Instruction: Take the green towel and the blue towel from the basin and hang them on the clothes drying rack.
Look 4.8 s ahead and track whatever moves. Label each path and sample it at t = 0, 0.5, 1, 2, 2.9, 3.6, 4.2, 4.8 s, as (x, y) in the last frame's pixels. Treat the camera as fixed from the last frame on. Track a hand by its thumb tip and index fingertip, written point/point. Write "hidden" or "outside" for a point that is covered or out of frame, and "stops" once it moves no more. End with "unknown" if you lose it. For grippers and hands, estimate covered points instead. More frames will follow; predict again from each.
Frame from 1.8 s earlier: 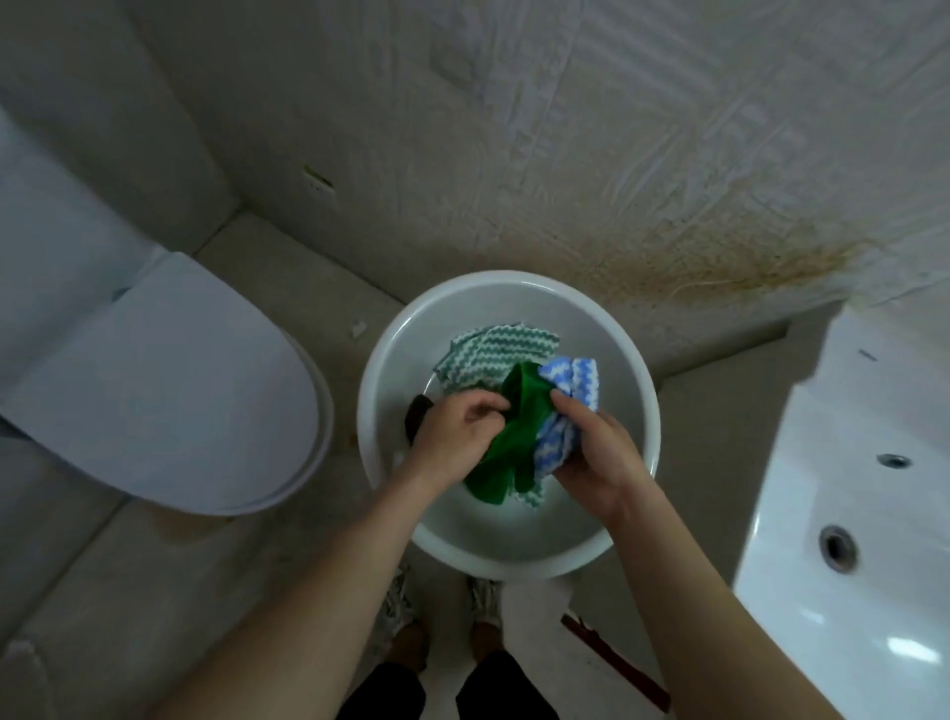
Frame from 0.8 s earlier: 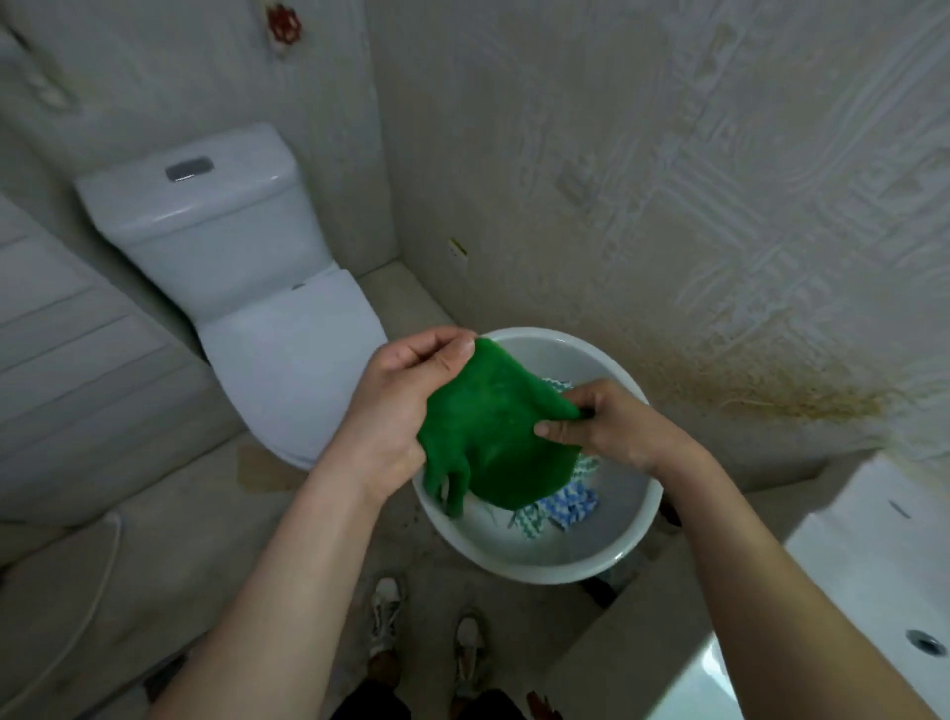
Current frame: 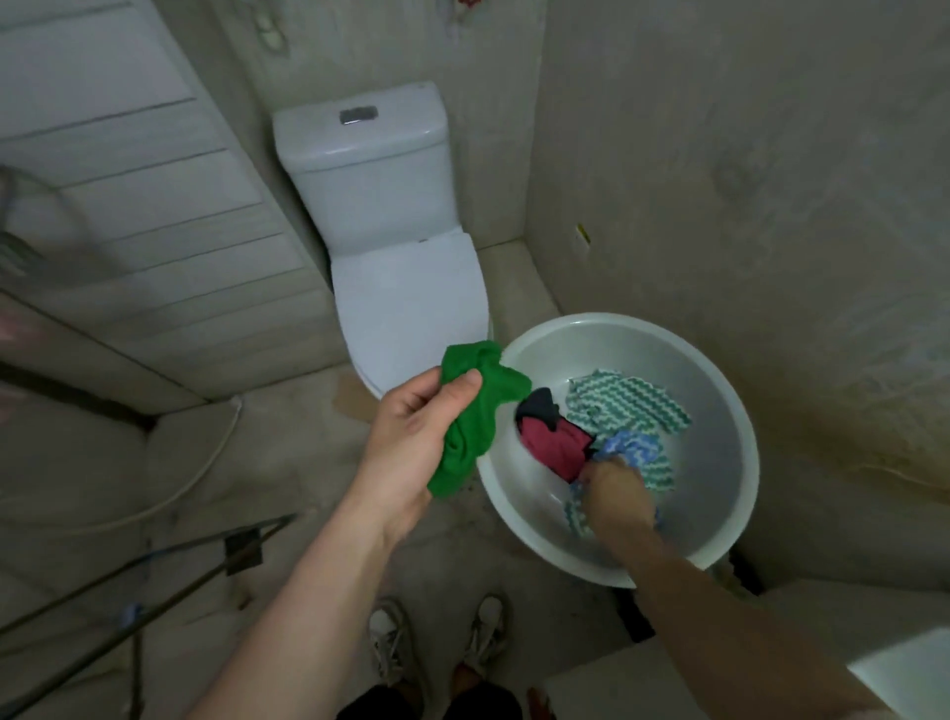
solid green towel: (472, 408) (362, 540) outside hidden hidden hidden hidden hidden
blue and white zigzag towel: (623, 451) (440, 464) outside hidden hidden hidden hidden outside
left hand: (481, 375)/(499, 366) (378, 479)/(407, 484) outside unknown
right hand: (591, 481)/(591, 480) (432, 394)/(414, 397) outside unknown

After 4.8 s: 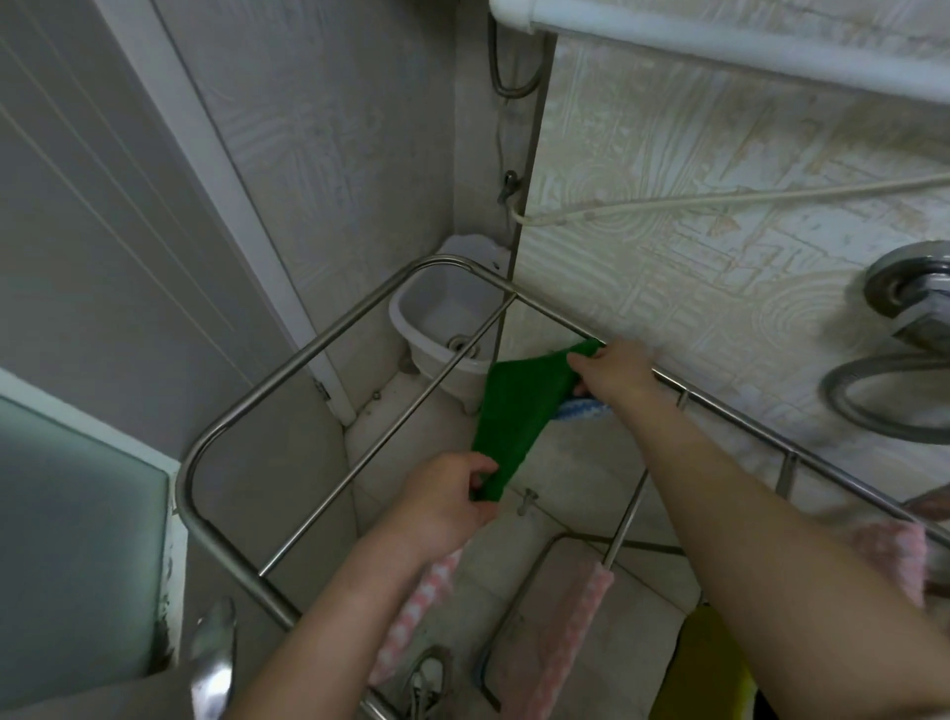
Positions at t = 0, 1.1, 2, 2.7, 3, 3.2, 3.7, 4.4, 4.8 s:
solid green towel: (520, 408) (546, 416) stops
blue and white zigzag towel: (582, 408) (575, 468) (524, 455) (371, 466) (357, 461) (381, 496) (363, 497) (340, 492) (340, 492)
left hand: (501, 498)/(504, 457) (580, 468)/(572, 433) (473, 461)/(495, 433) (276, 519)/(279, 448) (280, 503)/(260, 446) (326, 516)/(325, 494) (294, 531)/(318, 494) (461, 539)/(477, 536) outside
right hand: (567, 354)/(578, 381) (614, 393)/(597, 367) (601, 377)/(581, 370) (391, 388)/(412, 413) (382, 403)/(384, 375) (394, 421)/(379, 417) (381, 441)/(374, 430) (535, 538)/(517, 535) outside

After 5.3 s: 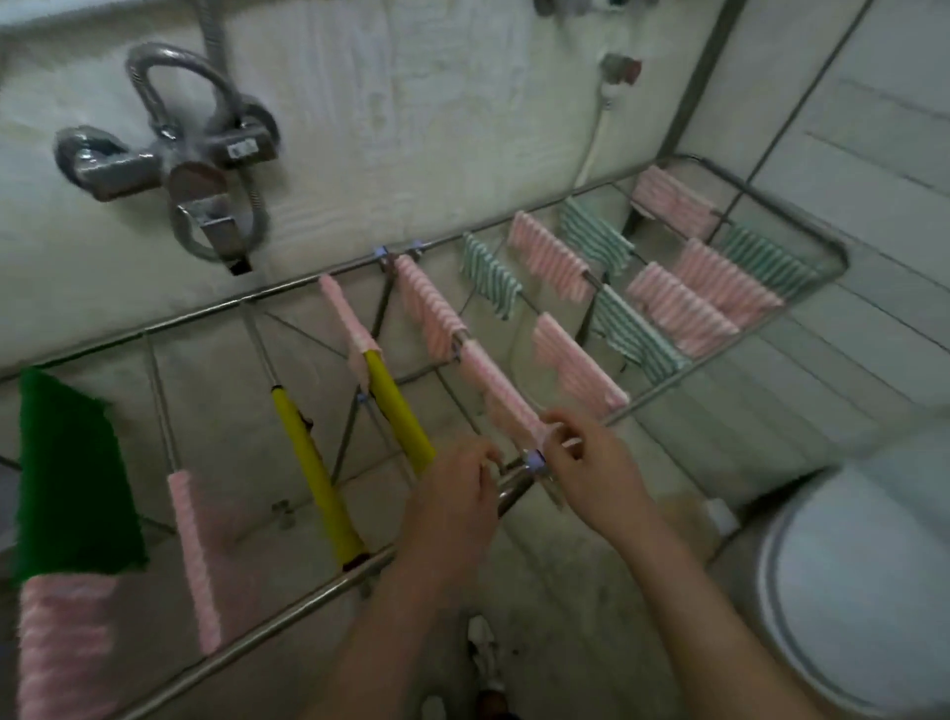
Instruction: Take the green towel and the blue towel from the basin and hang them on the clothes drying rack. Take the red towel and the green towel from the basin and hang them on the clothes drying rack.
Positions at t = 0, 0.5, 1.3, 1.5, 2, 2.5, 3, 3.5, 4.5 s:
red towel with black edging: hidden outside outside outside outside outside outside outside (665, 430)
green and white zigzag towel: hidden outside outside outside outside outside outside outside (708, 425)
left hand: (484, 460)/(501, 454) (867, 664)/(874, 665) outside outside outside outside outside outside/(873, 585) (592, 346)/(599, 355)
right hand: (543, 438)/(533, 423) outside outside outside outside outside outside outside (679, 300)/(645, 311)

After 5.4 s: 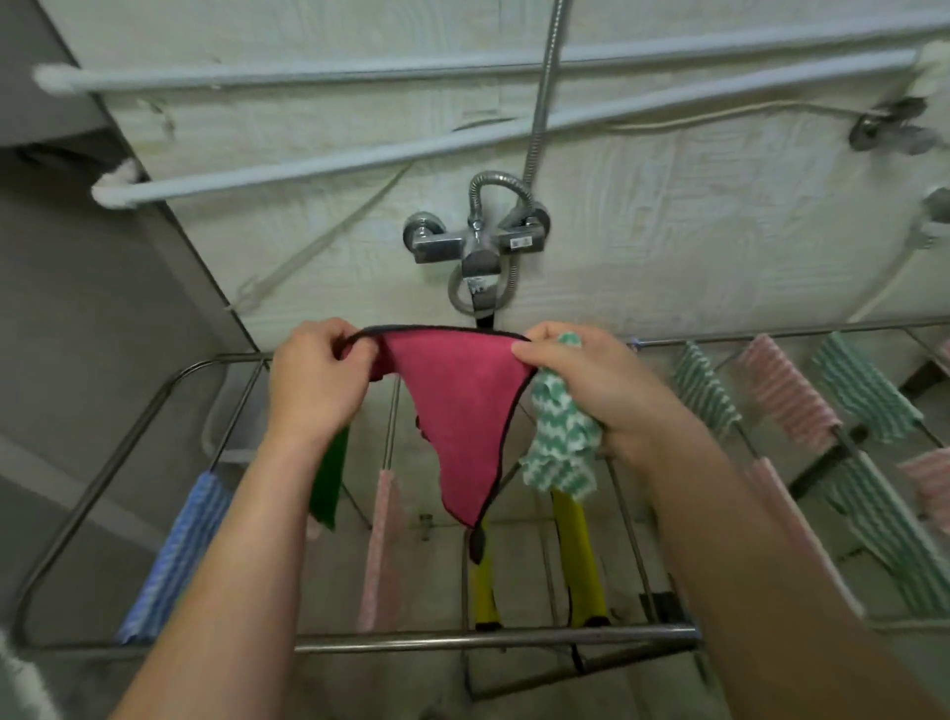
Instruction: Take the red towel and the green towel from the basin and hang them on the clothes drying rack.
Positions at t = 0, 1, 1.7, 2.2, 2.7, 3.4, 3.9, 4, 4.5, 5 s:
red towel with black edging: (463, 408) (389, 376) (341, 411) (368, 401) (378, 397) (372, 394) (353, 359) stops
green and white zigzag towel: (563, 434) (440, 364) (392, 398) (429, 409) (436, 416) (422, 395) (419, 409) (424, 409) (403, 437) (365, 418)
left hand: (364, 336)/(369, 350) (409, 410)/(421, 412) (330, 432)/(327, 430) (389, 434)/(387, 437) (377, 431)/(382, 417) (391, 429)/(387, 410) (371, 390)/(389, 391) (404, 400)/(409, 397) (386, 378)/(397, 374) (306, 351)/(315, 345)
right hand: (508, 351)/(520, 371) (422, 289)/(415, 288) (370, 367)/(356, 328) (396, 365)/(403, 384) (415, 363)/(419, 388) (394, 347)/(407, 364) (409, 358)/(394, 363) (409, 359)/(392, 363) (441, 396)/(426, 382) (432, 399)/(414, 405)

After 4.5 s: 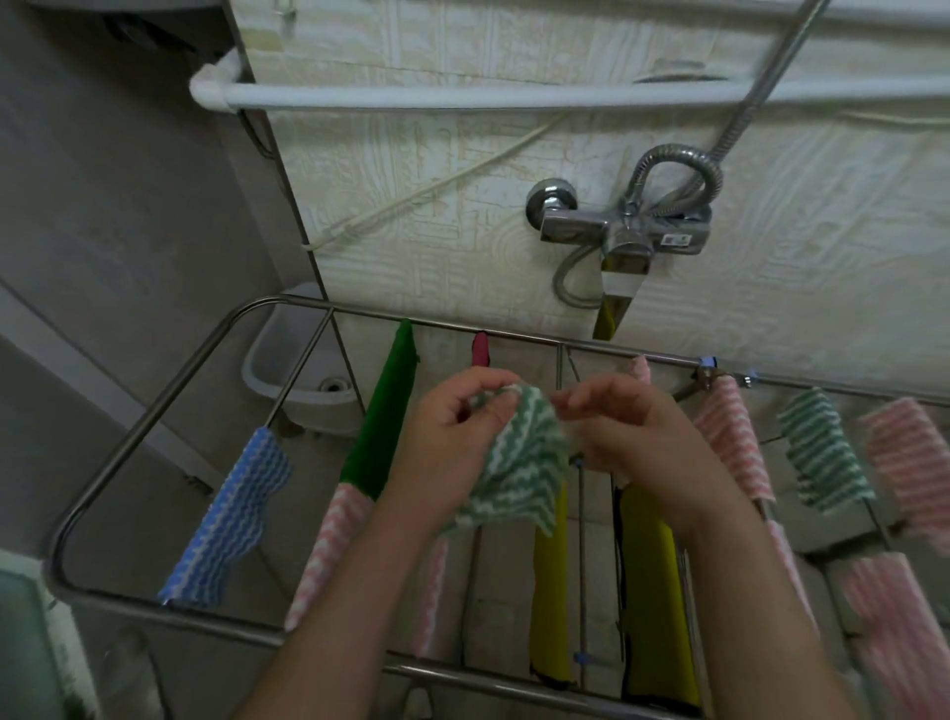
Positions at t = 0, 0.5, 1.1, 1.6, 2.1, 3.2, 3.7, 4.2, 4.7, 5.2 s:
green and white zigzag towel: (515, 460) (478, 430) (329, 325) (309, 355) (316, 386) (309, 368) (309, 368) (309, 368) hidden hidden
left hand: (516, 390)/(534, 390) (433, 343)/(450, 339) (258, 328)/(268, 329) (239, 358)/(245, 359) (278, 392)/(280, 382) (363, 444)/(364, 415) (366, 455)/(361, 417) (485, 484)/(515, 477) outside outside
right hand: (569, 420)/(559, 402) (561, 424)/(542, 429) (369, 262)/(382, 290) (310, 282)/(321, 297) (317, 323)/(321, 336) (419, 400)/(421, 380) (456, 436)/(464, 433) (607, 496)/(593, 513) outside outside

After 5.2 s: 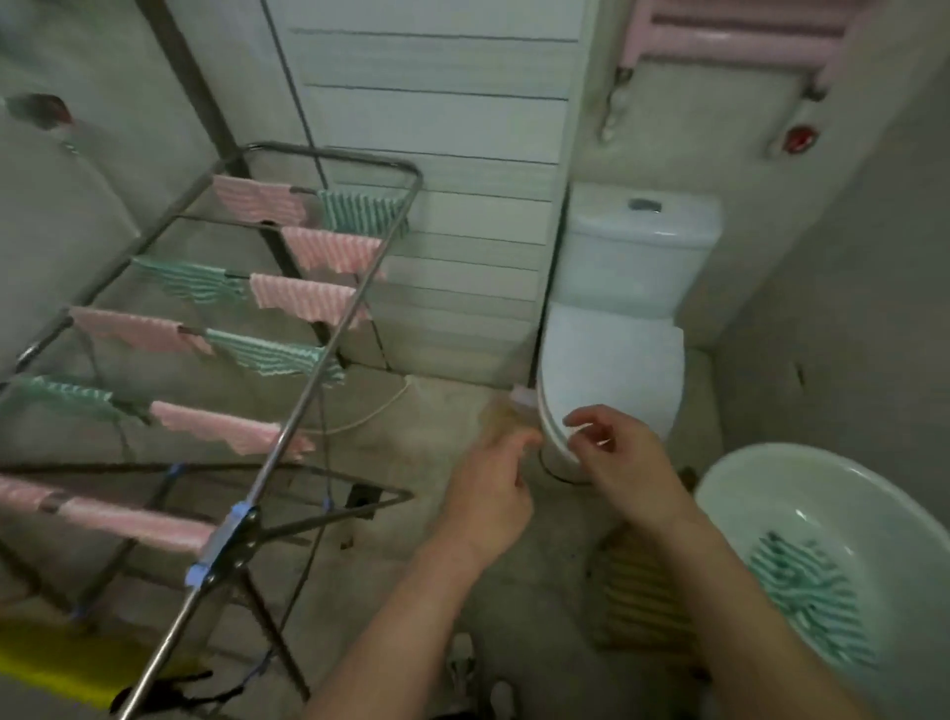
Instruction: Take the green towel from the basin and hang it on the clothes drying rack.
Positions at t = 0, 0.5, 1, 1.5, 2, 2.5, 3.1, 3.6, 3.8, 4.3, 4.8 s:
green and white zigzag towel: (831, 624) (831, 624) (799, 641) (825, 528) (900, 537) (824, 486) (471, 394) (62, 466) outside outside outside
green and white zigzag towel: (794, 572) (794, 572) (818, 593) (855, 615) (901, 575) (850, 518) (573, 381) (293, 356) (203, 394) outside outside
left hand: (513, 470)/(544, 437) (720, 530)/(743, 525) (762, 647)/(765, 641) (783, 517)/(813, 519) (886, 524)/(896, 522) (816, 409)/(830, 410) (520, 333)/(530, 360) (184, 336)/(202, 384) (43, 381)/(67, 386) outside outside
right hand: (572, 437)/(559, 426) (792, 553)/(804, 533) (802, 643)/(834, 620) (882, 626)/(867, 625) (847, 560)/(885, 526) (818, 476)/(800, 479) (540, 383)/(529, 339) (233, 400)/(289, 401) (172, 409)/(205, 418) outside outside

